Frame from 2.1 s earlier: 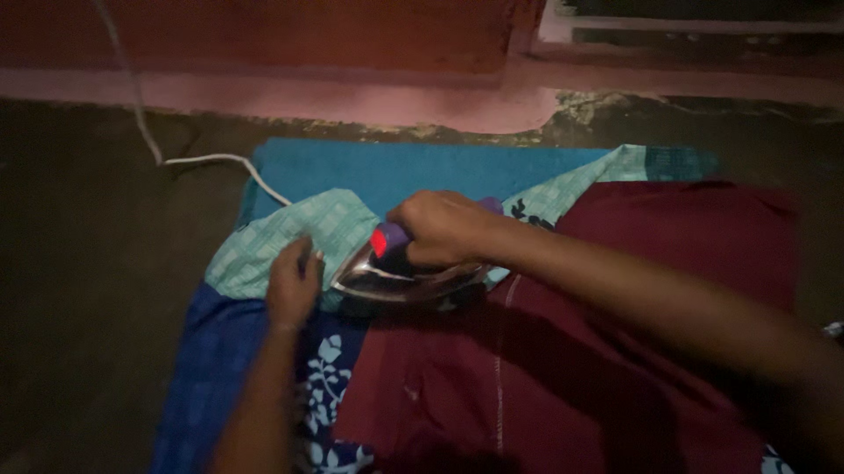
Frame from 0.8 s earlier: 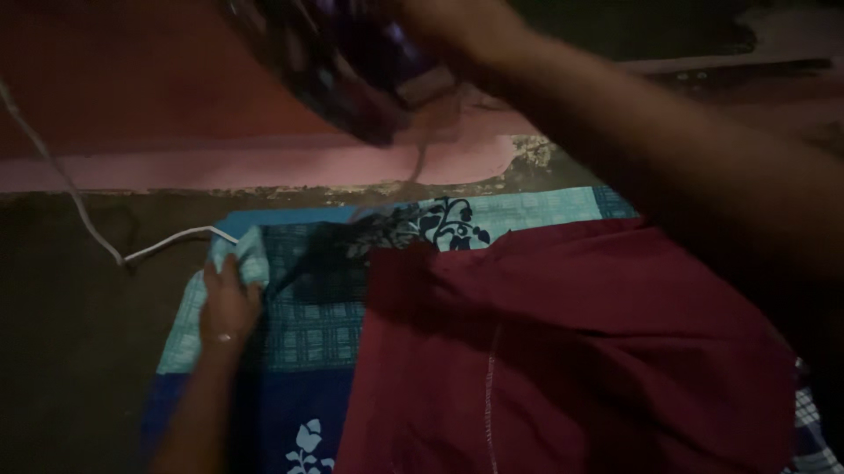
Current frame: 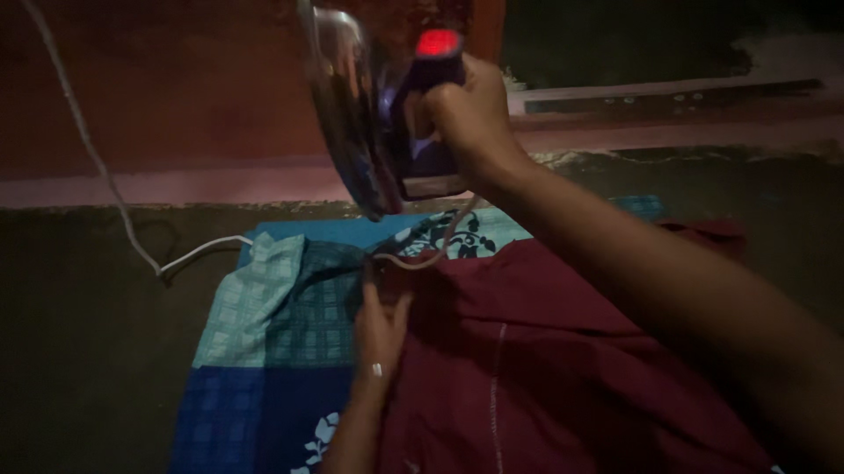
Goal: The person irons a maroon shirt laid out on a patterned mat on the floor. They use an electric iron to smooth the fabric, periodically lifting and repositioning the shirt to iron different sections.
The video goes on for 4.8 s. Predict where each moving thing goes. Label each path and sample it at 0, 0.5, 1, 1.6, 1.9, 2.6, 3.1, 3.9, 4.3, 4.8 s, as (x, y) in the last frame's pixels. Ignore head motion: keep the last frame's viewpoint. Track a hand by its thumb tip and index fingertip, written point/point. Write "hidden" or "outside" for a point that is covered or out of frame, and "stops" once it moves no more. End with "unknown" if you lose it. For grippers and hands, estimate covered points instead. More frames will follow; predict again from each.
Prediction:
purple electric iron: (385, 118) (419, 88) (402, 209) (406, 337) (388, 403) (381, 400) (396, 321) (400, 356) (405, 338) (404, 380)
left hand: (406, 300)/(366, 270) (261, 171)/(233, 128) (283, 327)/(279, 320) (269, 441)/(270, 407) (228, 460)/(223, 441) (291, 465)/(266, 450) (333, 425)/(307, 383) (364, 468)/(335, 438) outside/(331, 443) (352, 467)/(330, 443)
right hand: (428, 112)/(420, 97) (461, 73)/(470, 47) (412, 211)/(414, 186) (393, 293)/(393, 295) (369, 351)/(370, 357) (369, 339)/(374, 340) (380, 265)/(381, 267) (379, 302)/(381, 309) (385, 300)/(387, 304) (380, 326)/(382, 325)

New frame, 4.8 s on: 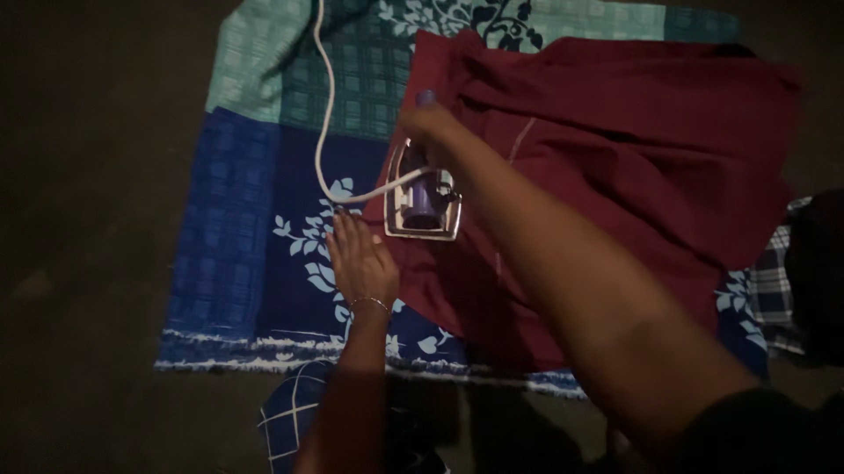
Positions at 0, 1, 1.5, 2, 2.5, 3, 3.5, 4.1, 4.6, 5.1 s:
purple electric iron: (423, 180) (415, 195) (427, 135) (425, 154) (431, 179) (440, 127) (434, 203) (444, 134) (443, 148) (445, 185)
right hand: (406, 122)/(408, 122) (391, 133)/(397, 130) (408, 65)/(411, 54) (407, 87)/(413, 92) (415, 117)/(422, 125) (422, 60)/(431, 54) (417, 151)/(430, 152) (425, 66)/(442, 71) (422, 76)/(433, 69) (419, 125)/(434, 125)

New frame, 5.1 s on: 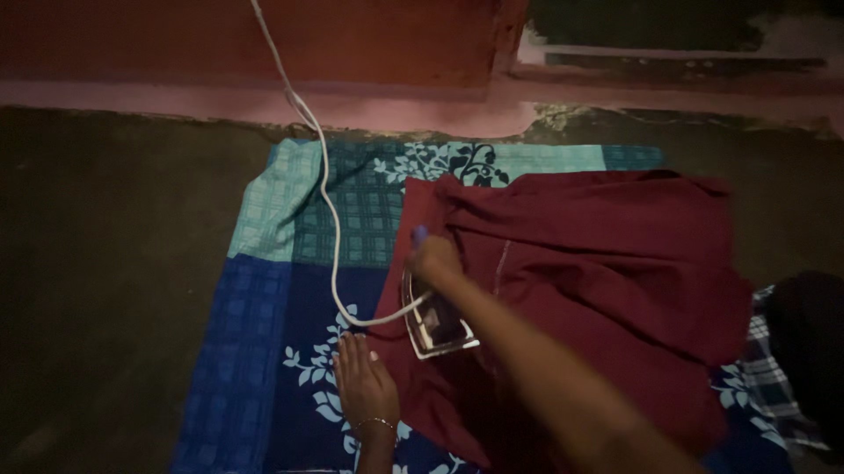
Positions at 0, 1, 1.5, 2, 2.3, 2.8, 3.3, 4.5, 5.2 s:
purple electric iron: (438, 305) (441, 292) (432, 284) (432, 265) (440, 306) (439, 280) (440, 278) (443, 293) (443, 291)
left hand: (371, 354)/(355, 336) (375, 350)/(357, 333) (379, 336)/(365, 314) (380, 330)/(365, 303) (372, 327)/(363, 298) (375, 326)/(363, 300) (373, 324)/(361, 300) (377, 328)/(358, 300) (379, 328)/(360, 301)
right hand: (411, 255)/(424, 254) (418, 246)/(430, 239) (409, 234)/(422, 230) (407, 215)/(416, 205) (410, 258)/(424, 252) (412, 232)/(423, 226) (410, 230)/(418, 212) (407, 251)/(417, 232) (411, 241)/(428, 238)

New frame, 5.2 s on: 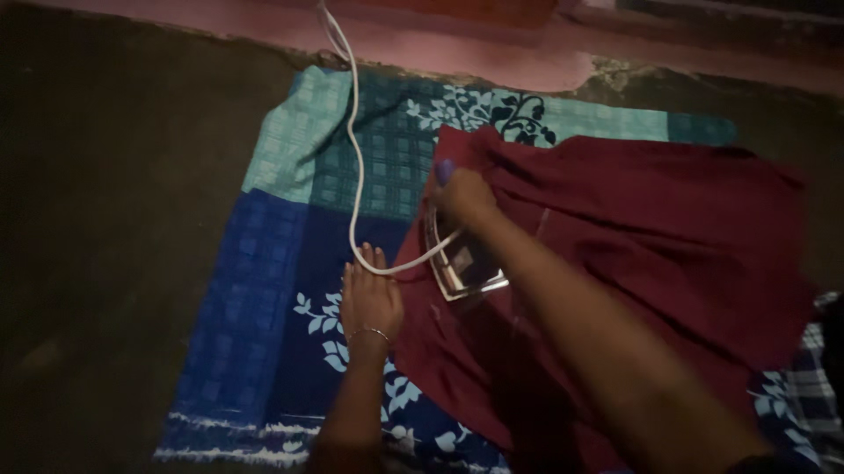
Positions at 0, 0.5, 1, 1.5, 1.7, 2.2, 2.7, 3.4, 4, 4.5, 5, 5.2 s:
purple electric iron: (462, 248) (469, 259) (478, 236) (485, 220) (487, 259) (482, 243) (470, 219) (471, 272) (486, 258) (494, 242) (495, 232) (478, 169)
left hand: (390, 279)/(373, 248) (387, 276)/(373, 244) (389, 272)/(375, 244) (390, 271)/(374, 245) (390, 272)/(374, 245) (391, 273)/(375, 244) (392, 273)/(375, 243) (395, 263)/(383, 236) (418, 224)/(404, 196) (418, 213)/(418, 195) (415, 170)/(408, 150) (397, 148)/(392, 119)
right hand: (434, 190)/(453, 189) (432, 205)/(452, 200) (447, 177)/(463, 179) (453, 171)/(469, 154) (454, 202)/(471, 192) (448, 186)/(467, 181) (445, 164)/(461, 164) (441, 212)/(462, 211) (461, 199)/(479, 202) (474, 184)/(489, 187) (470, 180)/(494, 182) (480, 140)/(481, 142)

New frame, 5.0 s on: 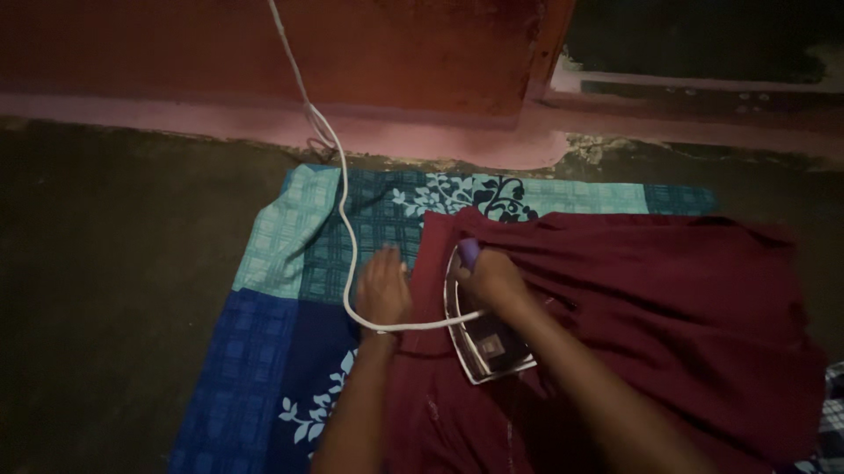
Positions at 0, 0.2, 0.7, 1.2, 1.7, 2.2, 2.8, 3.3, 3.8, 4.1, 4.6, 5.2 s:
purple electric iron: (485, 323) (462, 262) (418, 150) (414, 147) (426, 132) (420, 121) (419, 119) (418, 119) (420, 119) (418, 119) (422, 120) (422, 127)
left hand: (400, 265)/(393, 246) (382, 246)/(376, 219) (360, 206)/(347, 174) (370, 200)/(361, 168) (386, 191)/(375, 156) (397, 193)/(383, 161) (413, 218)/(410, 210) (431, 227)/(423, 219) (430, 229)/(424, 219) (415, 208)/(407, 192) (404, 197)/(384, 167) (409, 195)/(386, 162)
right hand: (456, 271)/(480, 272) (461, 236)/(463, 235) (416, 182)/(430, 148) (415, 176)/(434, 147) (420, 156)/(439, 131) (415, 148)/(427, 128) (415, 152)/(431, 129) (413, 152)/(430, 126) (409, 150)/(430, 126) (408, 151)/(429, 126) (408, 147)/(430, 124) (405, 149)/(437, 131)

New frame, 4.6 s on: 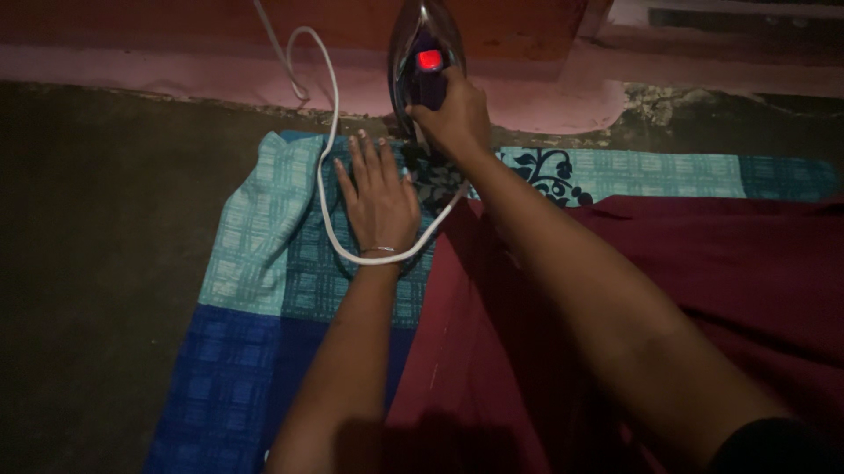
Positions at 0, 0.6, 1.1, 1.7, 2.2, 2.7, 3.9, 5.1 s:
purple electric iron: (426, 72) (427, 80) (456, 106) stops
maroon shirt: (613, 336) (613, 336) (613, 336) (656, 356) (674, 398) outside outside (609, 464)
left hand: (407, 177)/(379, 138) (412, 175)/(381, 132) (434, 199)/(407, 165) (460, 259)/(439, 220) (454, 279)/(450, 232) (481, 296)/(477, 275) (381, 289)/(391, 268) (194, 124)/(159, 133)
right hand: (409, 111)/(437, 78) (406, 114)/(447, 87) (484, 169)/(494, 158) (475, 235)/(486, 207) (492, 253)/(506, 236) (514, 290)/(521, 272) (584, 361)/(619, 334) (517, 118)/(491, 80)

